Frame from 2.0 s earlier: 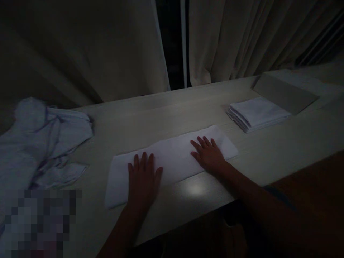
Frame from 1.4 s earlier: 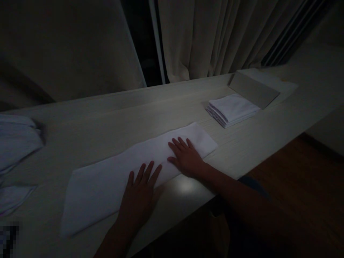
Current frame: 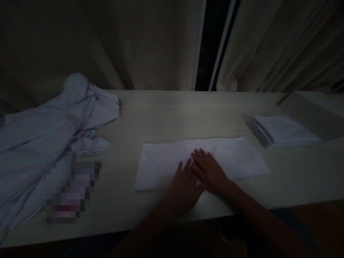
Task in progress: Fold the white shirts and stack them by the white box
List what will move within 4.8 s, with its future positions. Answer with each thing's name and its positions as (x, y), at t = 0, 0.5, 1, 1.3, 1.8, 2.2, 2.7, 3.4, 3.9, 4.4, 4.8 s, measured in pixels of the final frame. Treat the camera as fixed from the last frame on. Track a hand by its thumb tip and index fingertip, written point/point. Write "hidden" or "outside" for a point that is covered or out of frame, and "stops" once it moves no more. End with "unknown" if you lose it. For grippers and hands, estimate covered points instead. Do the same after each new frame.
left hand: (205, 187)/(201, 166) (177, 165)/(162, 151) (167, 163)/(151, 152) (170, 162)/(167, 147) (176, 164)/(179, 152) (180, 165)/(179, 152) (180, 165)/(179, 152) (180, 165)/(177, 151) (169, 159)/(163, 146) (168, 158)/(161, 146) (208, 200)/(212, 179)
right hand: (195, 169)/(192, 155) (197, 167)/(193, 154) (198, 167)/(194, 154) (197, 167)/(194, 154) (192, 145)/(193, 135) (199, 143)/(194, 139) (201, 146)/(195, 137) (194, 149)/(195, 139) (212, 149)/(213, 140) (229, 146)/(230, 137) (228, 146)/(230, 138)

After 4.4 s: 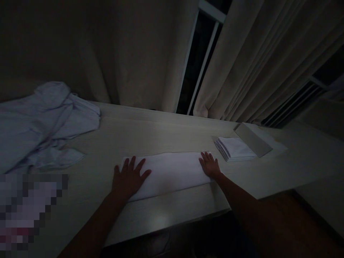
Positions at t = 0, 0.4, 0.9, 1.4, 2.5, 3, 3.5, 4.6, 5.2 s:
white shirt folded into a long strip: (172, 172) (172, 172) (172, 172) (172, 172) (172, 172) (172, 172) (172, 172) (157, 181) (151, 184)
left hand: (149, 171)/(143, 159) (183, 205)/(187, 186) (185, 209)/(183, 183) (184, 208)/(183, 183) (156, 188)/(144, 172) (147, 191)/(132, 176) (146, 214)/(142, 191) (120, 195)/(121, 196) (116, 201)/(114, 199)
right hand: (201, 160)/(202, 153) (200, 160)/(202, 154) (181, 174)/(182, 162) (191, 172)/(191, 161) (206, 170)/(205, 161) (206, 170)/(206, 161) (118, 214)/(118, 195) (113, 175)/(122, 160) unknown

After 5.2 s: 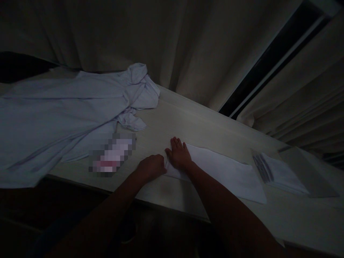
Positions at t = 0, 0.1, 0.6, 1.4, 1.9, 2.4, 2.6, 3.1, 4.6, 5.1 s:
white shirt folded into a long strip: (217, 171) (217, 171) (217, 171) (201, 165) stops
left hand: (165, 170)/(162, 168) (165, 171)/(162, 168) (164, 171)/(171, 158) (164, 170)/(171, 155) (161, 167)/(168, 155) (198, 188)/(200, 174) (195, 181)/(199, 170) (193, 175)/(197, 165) (213, 193)/(211, 185) (227, 234)/(234, 206)

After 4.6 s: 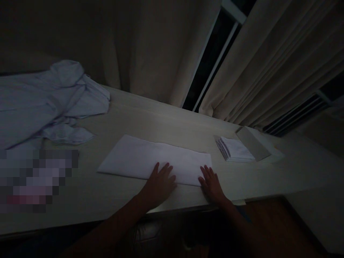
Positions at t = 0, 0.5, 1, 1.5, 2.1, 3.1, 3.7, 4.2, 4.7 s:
white shirt folded into a long strip: (166, 162) (166, 162) (166, 162) (166, 162) (166, 162) (167, 167) (165, 168) (167, 167) (171, 170)
left hand: (177, 185)/(176, 179) (194, 217)/(198, 190) (194, 214)/(198, 189) (193, 216)/(197, 188) (167, 170)/(165, 156) (148, 165)/(144, 152) (164, 178)/(165, 162) (162, 182)/(165, 166) (135, 202)/(135, 175)
right hand: (202, 179)/(202, 168) (205, 185)/(215, 175) (208, 184)/(210, 172) (198, 163)/(204, 156) (200, 160)/(205, 153) (169, 155)/(171, 147) (170, 171)/(172, 156) (204, 166)/(203, 158) (206, 188)/(207, 172)

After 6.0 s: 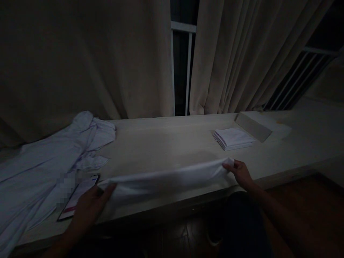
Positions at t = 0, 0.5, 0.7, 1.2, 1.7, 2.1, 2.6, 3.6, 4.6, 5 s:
white shirt folded into a long strip: (171, 183) (174, 179) (174, 178) (175, 173) (173, 171) stops
right hand: (224, 166)/(222, 165) (207, 155)/(209, 158) (210, 157)/(210, 159) (213, 164)/(216, 157) (180, 190)/(179, 185) (174, 191)/(173, 190) (173, 190)/(173, 191) (172, 189)/(172, 190) (181, 187)/(180, 182) (180, 188)/(180, 186)

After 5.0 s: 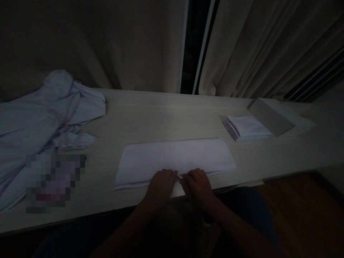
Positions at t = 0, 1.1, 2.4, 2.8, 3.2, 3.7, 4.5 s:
left hand: (175, 180)/(178, 175) (176, 177)/(178, 175) (179, 180)/(179, 181) (149, 167)/(141, 152) (153, 171)/(141, 154) (173, 176)/(172, 159) (191, 166)/(187, 149)
right hand: (185, 181)/(184, 179) (189, 180)/(188, 179) (189, 179)/(186, 176) (189, 183)/(185, 176) (209, 162)/(214, 154) unknown

